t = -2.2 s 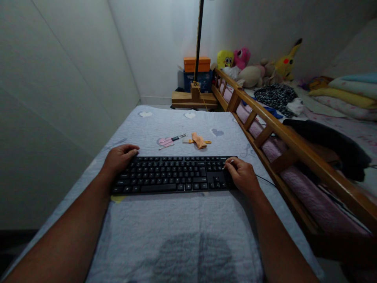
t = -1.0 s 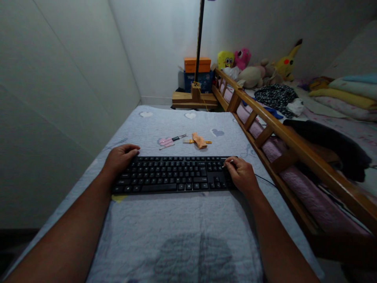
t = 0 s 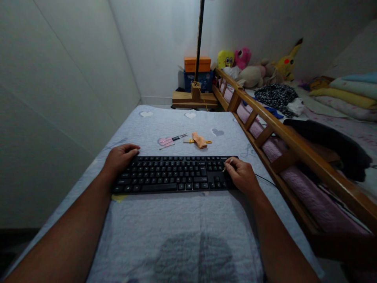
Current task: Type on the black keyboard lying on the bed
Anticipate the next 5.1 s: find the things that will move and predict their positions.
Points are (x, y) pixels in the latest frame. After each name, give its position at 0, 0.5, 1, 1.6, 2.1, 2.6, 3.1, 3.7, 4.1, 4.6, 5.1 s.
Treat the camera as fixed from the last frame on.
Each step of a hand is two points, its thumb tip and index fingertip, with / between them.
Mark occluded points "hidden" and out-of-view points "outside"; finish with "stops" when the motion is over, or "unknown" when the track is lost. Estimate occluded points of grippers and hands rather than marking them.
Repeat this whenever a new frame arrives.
right hand: (227, 164)/(225, 169) (227, 164)/(226, 169) (227, 164)/(226, 169) (227, 164)/(226, 169) (227, 165)/(225, 169) (226, 165)/(225, 170) (227, 165)/(226, 170) (228, 164)/(226, 168) (227, 162)/(224, 165) (226, 161)/(223, 162) (226, 160)/(222, 162)

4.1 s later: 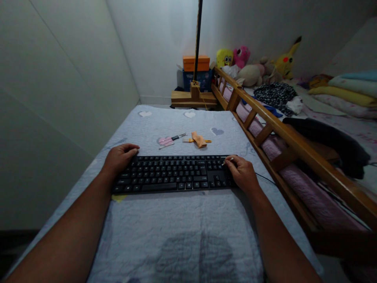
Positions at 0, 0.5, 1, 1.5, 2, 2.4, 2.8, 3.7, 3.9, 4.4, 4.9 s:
cotton swab: (225, 163) (225, 161) (224, 159) (224, 159) (228, 158) (228, 158) (229, 160) (228, 158) (228, 158) (233, 157) (234, 161)
right hand: (227, 161)/(224, 164) (226, 160)/(222, 161) (225, 159)/(222, 161) (226, 157)/(223, 160) (229, 157)/(227, 159) (231, 157)/(228, 159) (232, 159)/(229, 163) (231, 156)/(228, 159) (231, 156)/(229, 159) (236, 155)/(233, 159) (236, 158)/(234, 163)

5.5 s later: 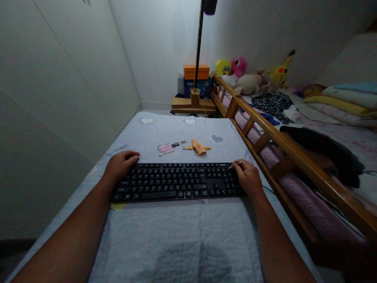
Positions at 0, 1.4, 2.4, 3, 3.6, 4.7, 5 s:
cotton swab: (232, 166) (237, 168) (240, 166) (243, 168) (243, 169) (234, 169) (231, 170)
right hand: (234, 164)/(232, 168) (240, 166)/(238, 170) (243, 164)/(241, 168) (245, 166)/(242, 170) (245, 166)/(242, 171) (235, 168)/(233, 172) (234, 168)/(232, 171)

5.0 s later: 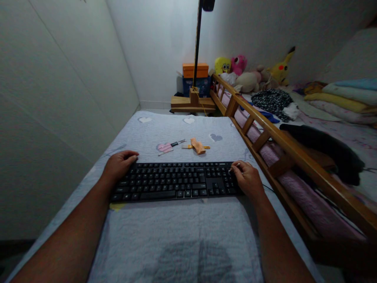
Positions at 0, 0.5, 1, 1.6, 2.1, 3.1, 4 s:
cotton swab: (231, 169) (228, 168) (225, 169) (228, 169) (234, 168) (242, 169) (236, 169)
right hand: (234, 167)/(232, 170) (230, 167)/(227, 170) (227, 168)/(224, 170) (231, 167)/(229, 170) (237, 166)/(235, 170) (244, 165)/(242, 170) (238, 166)/(237, 170)

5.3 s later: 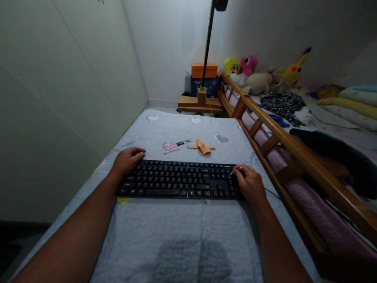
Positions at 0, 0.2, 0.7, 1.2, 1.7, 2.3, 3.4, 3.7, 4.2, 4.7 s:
cotton swab: (233, 172) (231, 172) (228, 172) (226, 169) (226, 169) (224, 166) (225, 166) (222, 166) (217, 167) (214, 168)
right hand: (235, 170)/(233, 173) (234, 170)/(231, 173) (230, 170)/(228, 173) (228, 168)/(226, 169) (227, 167)/(225, 170) (225, 164)/(223, 167) (226, 165)/(225, 167) (224, 165)/(222, 167) (220, 166)/(218, 168) (216, 166)/(214, 168)

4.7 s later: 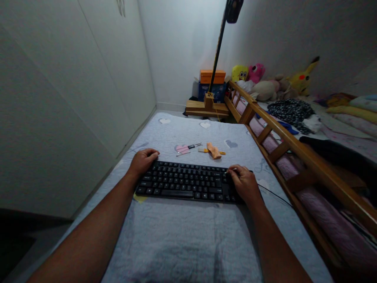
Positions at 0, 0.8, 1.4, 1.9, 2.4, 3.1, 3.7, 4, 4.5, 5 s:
cotton swab: (227, 172) (222, 173) (222, 175) (221, 174) (223, 182) (222, 176) (224, 184) (224, 188) (223, 187) (223, 182)
right hand: (230, 170)/(227, 172) (225, 172)/(222, 174) (225, 174)/(221, 176) (225, 175)/(220, 176) (227, 181)/(223, 183) (225, 176)/(221, 178) (227, 182)/(224, 186) (228, 186)/(224, 190) (227, 185)/(224, 188) (227, 182)/(223, 184)

